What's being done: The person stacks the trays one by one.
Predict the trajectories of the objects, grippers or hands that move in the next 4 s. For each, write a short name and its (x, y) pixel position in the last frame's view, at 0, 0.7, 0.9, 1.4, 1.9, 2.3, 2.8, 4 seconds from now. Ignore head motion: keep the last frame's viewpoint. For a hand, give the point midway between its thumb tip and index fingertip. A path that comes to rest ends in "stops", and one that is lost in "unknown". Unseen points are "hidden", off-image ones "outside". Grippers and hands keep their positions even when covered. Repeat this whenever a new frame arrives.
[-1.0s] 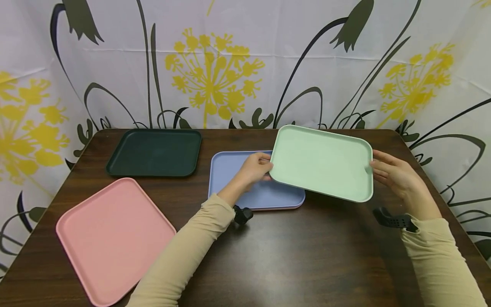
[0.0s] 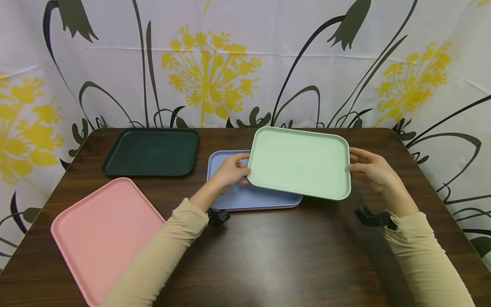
light green tray: (299, 162) (283, 166) (278, 168) (269, 169) (260, 172) (256, 174) stops
left hand: (242, 162) (226, 167) (223, 162) (214, 164) (207, 167) (203, 168) (202, 172) (202, 173)
right hand: (335, 157) (318, 158) (314, 159) (305, 158) (295, 161) (290, 165) (288, 167) (287, 167)

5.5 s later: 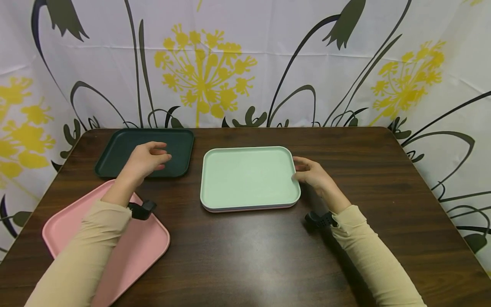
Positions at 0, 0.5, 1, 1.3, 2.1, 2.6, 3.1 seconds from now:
left hand: (161, 149) (124, 143) (105, 150) (98, 153) (88, 165) (91, 166) (92, 166)

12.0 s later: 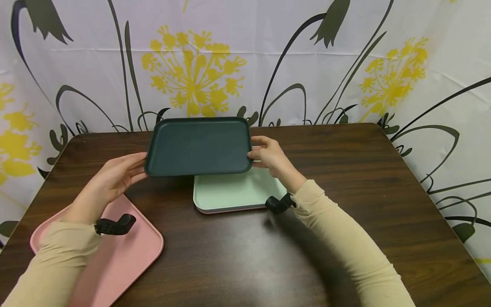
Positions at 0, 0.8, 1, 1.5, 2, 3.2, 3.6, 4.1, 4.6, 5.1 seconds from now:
dark green tray: (200, 147) (222, 156) (228, 156) (237, 162) (242, 168) (241, 174) stops
right hand: (240, 146) (260, 151) (265, 152) (274, 157) (277, 162) (277, 170) stops

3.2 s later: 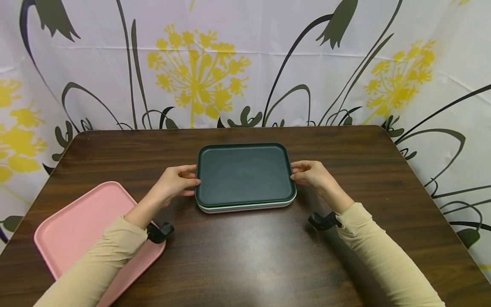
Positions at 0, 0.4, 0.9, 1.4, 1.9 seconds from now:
left hand: (191, 173) (192, 174) (192, 175) (183, 172) (153, 169)

